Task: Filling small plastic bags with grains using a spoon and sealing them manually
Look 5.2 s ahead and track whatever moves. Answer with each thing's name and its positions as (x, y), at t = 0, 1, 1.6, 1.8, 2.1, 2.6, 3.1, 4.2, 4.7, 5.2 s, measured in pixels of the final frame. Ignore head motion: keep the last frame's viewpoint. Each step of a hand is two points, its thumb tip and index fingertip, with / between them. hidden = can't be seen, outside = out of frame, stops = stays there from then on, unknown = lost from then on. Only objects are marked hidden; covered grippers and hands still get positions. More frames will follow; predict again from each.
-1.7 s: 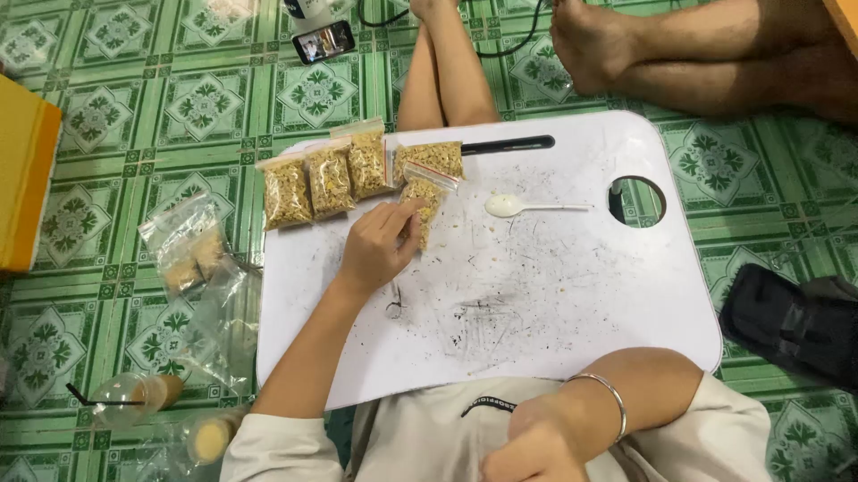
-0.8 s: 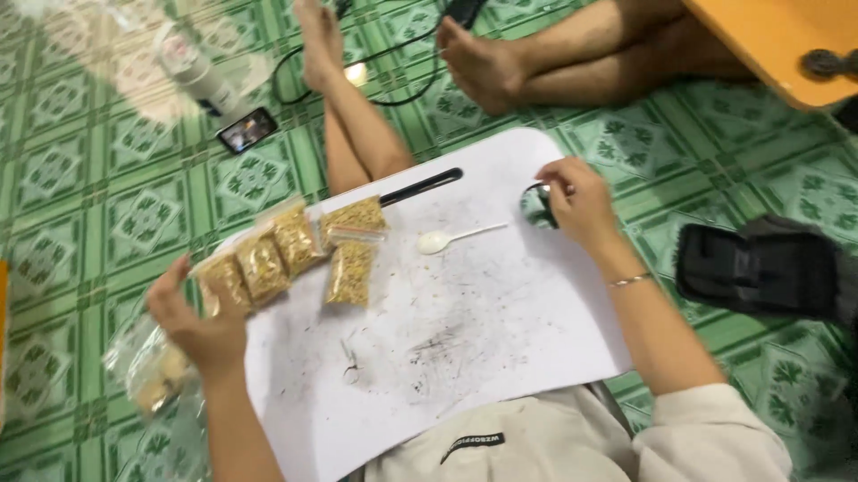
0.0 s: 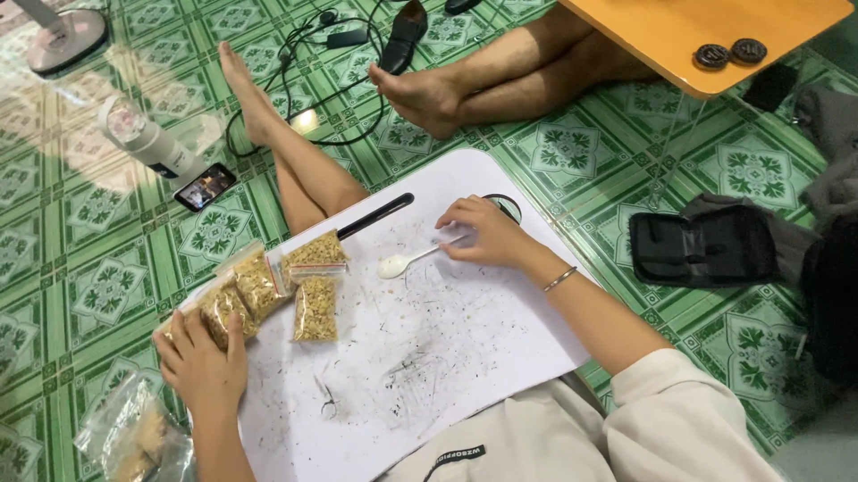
small zip bag of grains: (182, 325) (182, 325) (182, 325) (182, 325) (163, 350) (150, 340) (231, 324) (260, 323) (260, 316) (262, 315)
left hand: (233, 319)/(195, 314) (244, 310)/(203, 304) (197, 335)/(156, 332) (195, 340)/(154, 334) (182, 347)/(143, 344) (187, 342)/(132, 352) (208, 318)/(229, 319) (250, 317)/(228, 309) (275, 322)/(253, 309) (280, 319)/(245, 311)

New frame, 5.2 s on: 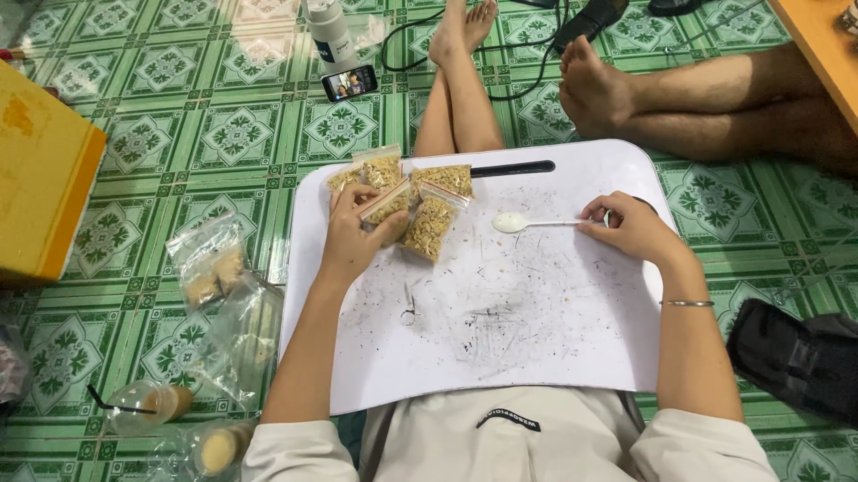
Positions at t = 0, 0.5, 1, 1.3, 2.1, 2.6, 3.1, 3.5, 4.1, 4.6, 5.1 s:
left hand: (407, 217)/(379, 196) (414, 226)/(392, 206) (412, 222)/(396, 208) (416, 226)/(394, 197) (406, 214)/(398, 197) (397, 206)/(402, 205) (397, 204)/(401, 197) (385, 204)/(385, 194) (382, 202)/(376, 203) (373, 205)/(376, 203) (369, 210)/(377, 197)

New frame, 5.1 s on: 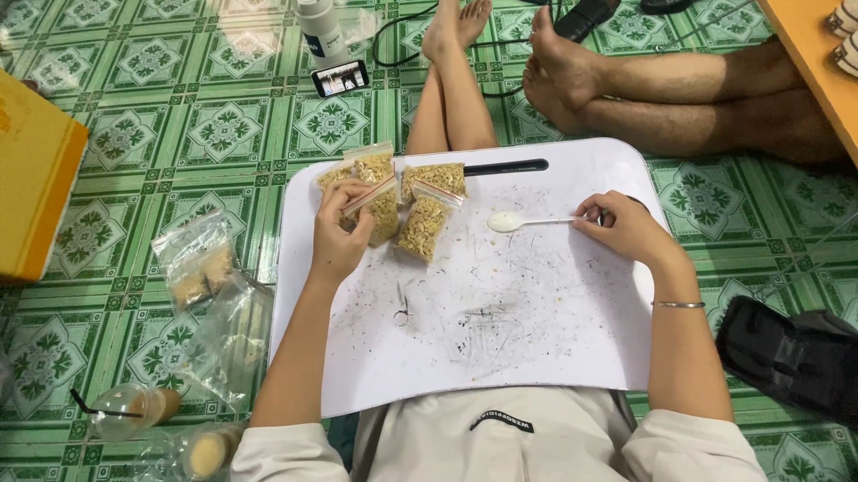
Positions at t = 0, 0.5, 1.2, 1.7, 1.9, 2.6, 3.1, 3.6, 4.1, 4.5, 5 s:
small zip bag of grains: (378, 212) (379, 213) (381, 211) (382, 211) (382, 213) (382, 217) (445, 259) (469, 268) (469, 269) (467, 275) (468, 278)
white plastic spoon: (528, 221) (528, 221) (528, 221) (528, 221) (529, 221) (533, 189) (535, 192) (528, 214) stops
left hand: (365, 208)/(373, 195) (363, 206)/(373, 192) (376, 199)/(371, 196) (380, 201)/(372, 200) (391, 202)/(374, 207) (386, 202)/(384, 199) (444, 244)/(445, 238) (463, 260)/(464, 249) (463, 258)/(464, 251) (464, 260)/(464, 255) (465, 264)/(469, 261)
right hand: (581, 231)/(581, 219) (579, 231)/(580, 220) (582, 231)/(581, 220) (581, 230)/(581, 219) (580, 231)/(581, 220) (581, 216)/(580, 208) (584, 209)/(582, 205) (585, 216)/(585, 208) (507, 239)/(508, 221) (485, 252)/(483, 246) (482, 254)/(480, 250)

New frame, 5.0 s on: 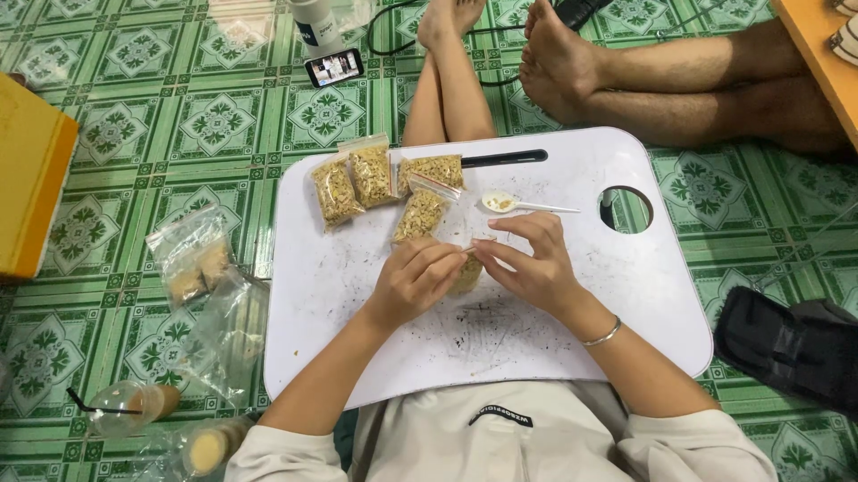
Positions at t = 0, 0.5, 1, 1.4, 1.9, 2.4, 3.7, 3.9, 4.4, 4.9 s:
left hand: (461, 257)/(465, 255) (460, 255)/(466, 252) (461, 260)/(469, 259) (460, 263)/(468, 260) (469, 269)/(469, 257) (464, 265)/(462, 254) (454, 259)/(453, 260) (448, 262)/(453, 271) (464, 271)/(461, 280) (462, 272)/(452, 283)
right hand: (478, 247)/(476, 243) (479, 248)/(478, 248) (479, 252)/(479, 253) (479, 252)/(477, 254) (477, 250)/(483, 254) (476, 254)/(478, 258) (464, 248)/(474, 246) (466, 255)/(470, 250) (474, 261)/(484, 259) (470, 264)/(481, 263)

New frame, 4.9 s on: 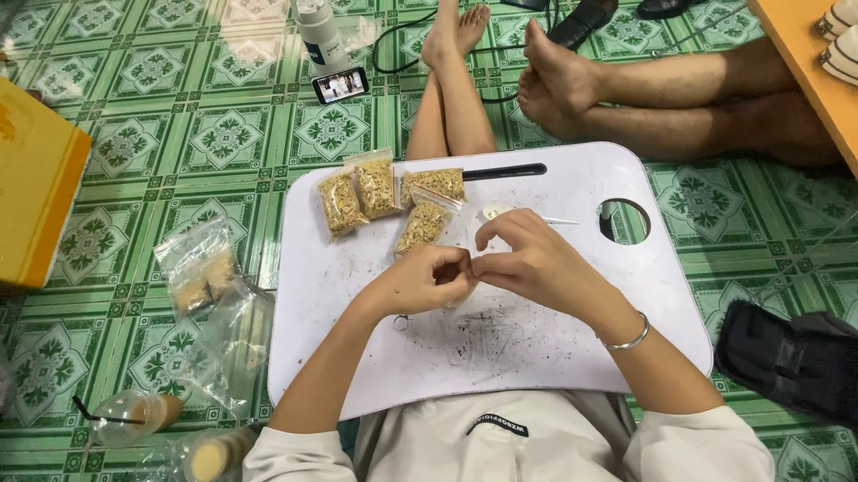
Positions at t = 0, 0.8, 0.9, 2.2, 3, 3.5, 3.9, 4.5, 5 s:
small zip bag of grains: (461, 291) (464, 306) (462, 309) (446, 294) (462, 294) (465, 291) (474, 292) (450, 294) (444, 297)
left hand: (467, 281)/(457, 291) (459, 289)/(454, 298) (460, 286)/(454, 300) (441, 284)/(435, 291) (462, 338)/(485, 277) (475, 326)/(485, 274) (477, 340)/(488, 294) (463, 315)/(452, 280) (442, 338)/(434, 276)
right hand: (475, 273)/(485, 272) (467, 282)/(474, 282) (466, 285)/(473, 284) (465, 303)/(470, 298) (485, 307)/(487, 296) (481, 310)/(488, 295) (483, 322)/(464, 285) (540, 231)/(537, 208) (470, 326)/(458, 274)

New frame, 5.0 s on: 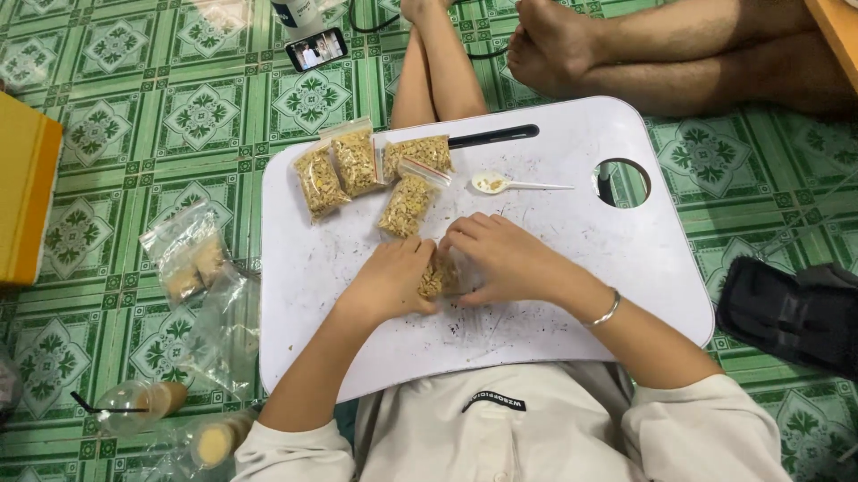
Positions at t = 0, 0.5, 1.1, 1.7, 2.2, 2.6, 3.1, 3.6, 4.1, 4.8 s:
small zip bag of grains: (437, 276) (432, 275) (426, 269) (460, 243) (462, 253) (465, 253) (464, 245) stops
left hand: (437, 317)/(427, 254) (409, 310)/(407, 257) (416, 296)/(430, 240) (467, 280)/(452, 212) (476, 282)/(456, 219) (478, 280)/(458, 217) (473, 265)/(453, 210) (459, 261)/(459, 249) (441, 234)/(440, 225) (440, 228)/(440, 225)
right hand: (464, 305)/(450, 252) (459, 301)/(438, 250) (446, 298)/(426, 233) (453, 287)/(446, 227) (459, 293)/(460, 240) (467, 287)/(474, 246) (462, 272)/(459, 227) (498, 233)/(481, 213) (495, 231)/(496, 226) (510, 191)/(484, 156)

